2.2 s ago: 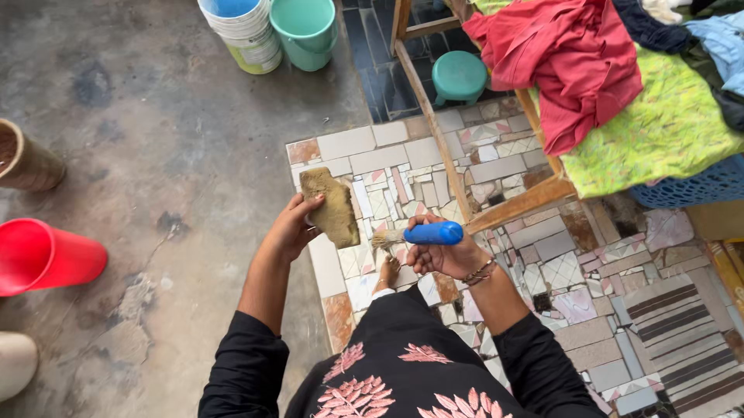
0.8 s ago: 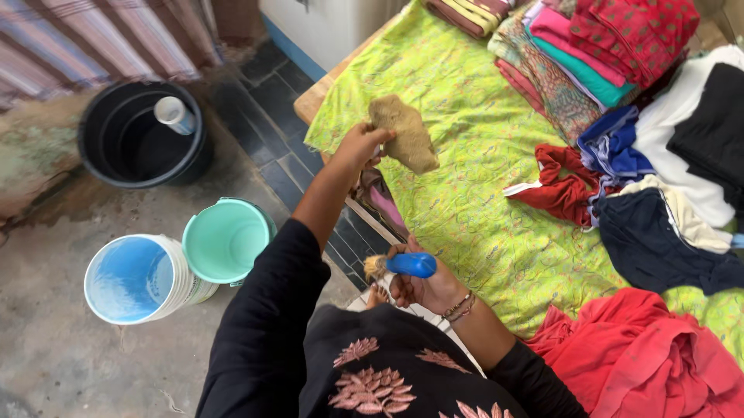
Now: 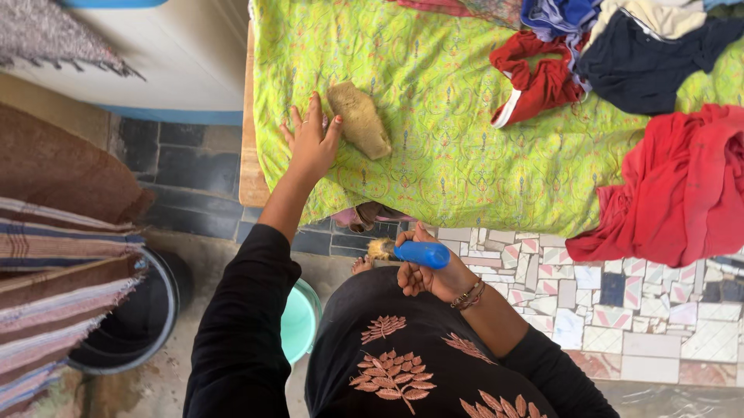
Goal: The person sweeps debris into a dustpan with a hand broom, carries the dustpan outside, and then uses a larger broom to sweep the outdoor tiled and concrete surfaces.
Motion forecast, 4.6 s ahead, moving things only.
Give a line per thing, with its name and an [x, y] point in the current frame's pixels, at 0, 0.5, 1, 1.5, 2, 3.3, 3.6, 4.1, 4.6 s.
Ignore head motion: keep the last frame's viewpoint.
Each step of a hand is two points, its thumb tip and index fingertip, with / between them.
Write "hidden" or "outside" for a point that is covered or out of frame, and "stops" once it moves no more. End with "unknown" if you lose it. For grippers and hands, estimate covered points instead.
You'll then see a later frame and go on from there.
grass broom with blue handle: [398, 250] [481, 266] [658, 362] outside outside outside outside outside outside
left hand: [342, 120]/[314, 91] [544, 219]/[559, 161] outside outside outside outside outside outside outside
right hand: [426, 223]/[401, 246] [529, 254]/[492, 264] [708, 364]/[663, 358] outside outside outside outside outside outside

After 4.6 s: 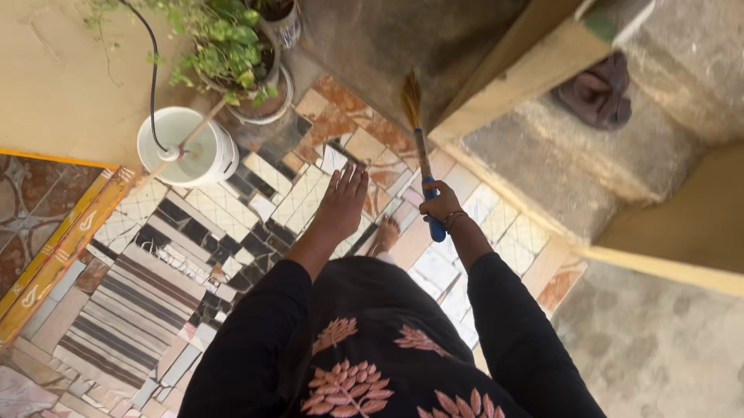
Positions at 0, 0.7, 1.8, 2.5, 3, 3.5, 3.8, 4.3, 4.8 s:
grass broom with blue handle: [421, 145] [416, 75] [442, 154] [383, 112] [343, 148] [344, 288] [356, 225] [384, 273] [447, 179]
left hand: [351, 198]/[361, 167] [343, 176]/[343, 148] [354, 166]/[341, 134] [328, 199]/[310, 172] [304, 271]/[278, 251] [340, 332]/[311, 326] [365, 330]/[332, 326] [383, 325]/[350, 331] [445, 294]/[414, 296]
right hand: [419, 205]/[425, 183] [414, 132]/[429, 124] [491, 224]/[494, 211] [436, 162]/[440, 156] [433, 169]/[432, 159] [414, 242]/[413, 239] [451, 241]/[450, 230] [460, 252]/[458, 247] [523, 211]/[524, 205]

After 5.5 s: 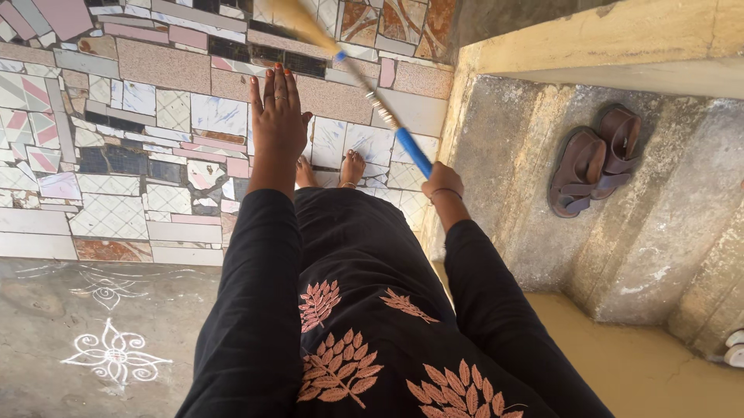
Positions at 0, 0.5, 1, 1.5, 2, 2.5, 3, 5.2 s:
grass broom with blue handle: [358, 77] [353, 66] [159, 40] outside outside outside outside hidden
left hand: [310, 114]/[284, 70] [249, 93]/[211, 47] [141, 73]/[81, 34] [94, 81]/[30, 56] [64, 27]/[1, 14] outside outside unknown
right hand: [429, 182]/[433, 173] [388, 170]/[396, 163] [292, 108]/[295, 94] [286, 30]/outside outside outside outside unknown

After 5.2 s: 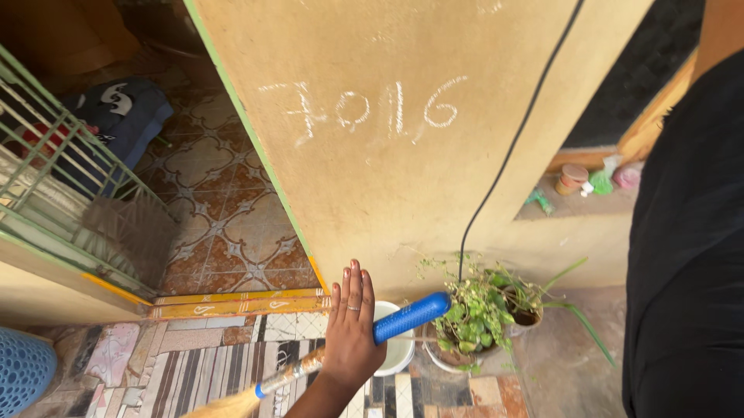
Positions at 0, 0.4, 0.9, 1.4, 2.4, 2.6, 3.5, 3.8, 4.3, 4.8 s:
grass broom with blue handle: [296, 372] [303, 377] [252, 377] [243, 365] [191, 404] outside outside [113, 354] outside [102, 360]
left hand: [371, 328]/[362, 272] [376, 327]/[364, 276] [332, 361]/[335, 322] outside/[198, 409] outside outside outside outside outside outside

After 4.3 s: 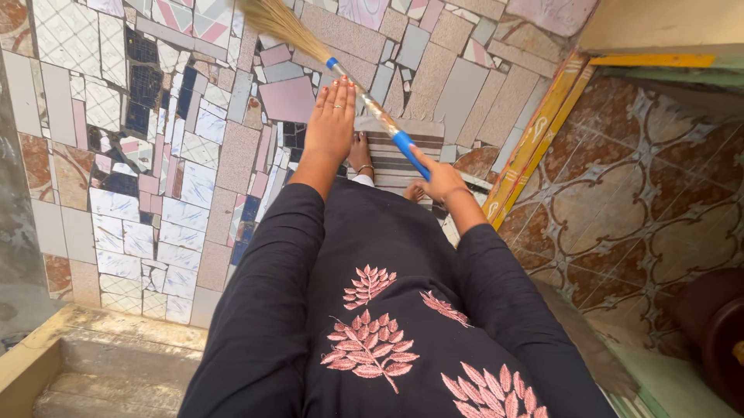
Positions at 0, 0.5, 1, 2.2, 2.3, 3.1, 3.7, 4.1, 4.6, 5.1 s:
grass broom with blue handle: [351, 85] [535, 115] [705, 2] outside outside outside outside outside outside outside
left hand: [350, 123]/[350, 83] [478, 86]/[494, 45] [482, 89]/[490, 47] [312, 92]/[293, 46] [312, 78]/[289, 30] outside outside outside outside outside
right hand: [416, 187]/[414, 145] [542, 213]/[561, 174] [655, 114]/[691, 78] [454, 53]/[474, 27] [436, 59]/[455, 24] outside outside outside outside outside

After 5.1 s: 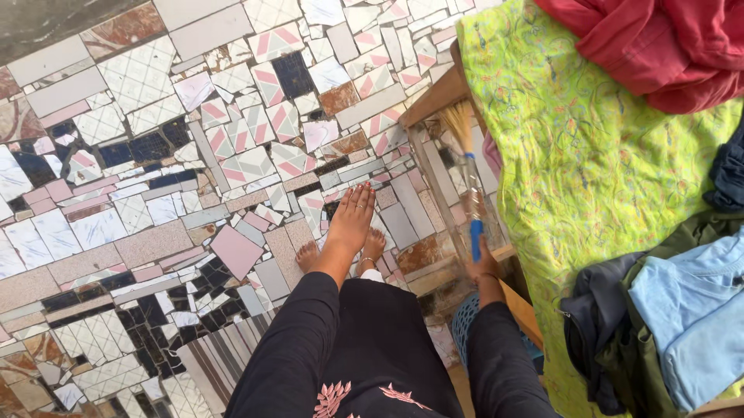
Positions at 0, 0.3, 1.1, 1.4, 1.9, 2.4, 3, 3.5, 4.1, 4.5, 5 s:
grass broom with blue handle: [472, 180] [509, 251] [434, 248] [411, 325] [288, 139] [320, 233] [359, 174] [300, 320] [285, 214] [241, 346] [171, 204]
left hand: [364, 218]/[370, 188] [342, 219]/[349, 192] [334, 220]/[343, 193] [290, 215]/[296, 189] [256, 243]/[256, 215] [265, 277]/[248, 256] [259, 345]/[231, 329] [260, 345]/[232, 330] [240, 351]/[218, 334] [187, 353]/[162, 339] [126, 377]/[98, 363]
right hand: [466, 263]/[484, 230] [487, 260]/[515, 233] [449, 369]/[466, 327] outside/[439, 395] [320, 239]/[335, 217] [412, 266]/[433, 257] [426, 219]/[449, 209] [370, 308]/[370, 290] [360, 263]/[369, 246] [296, 328]/[284, 328] [236, 265]/[222, 238]

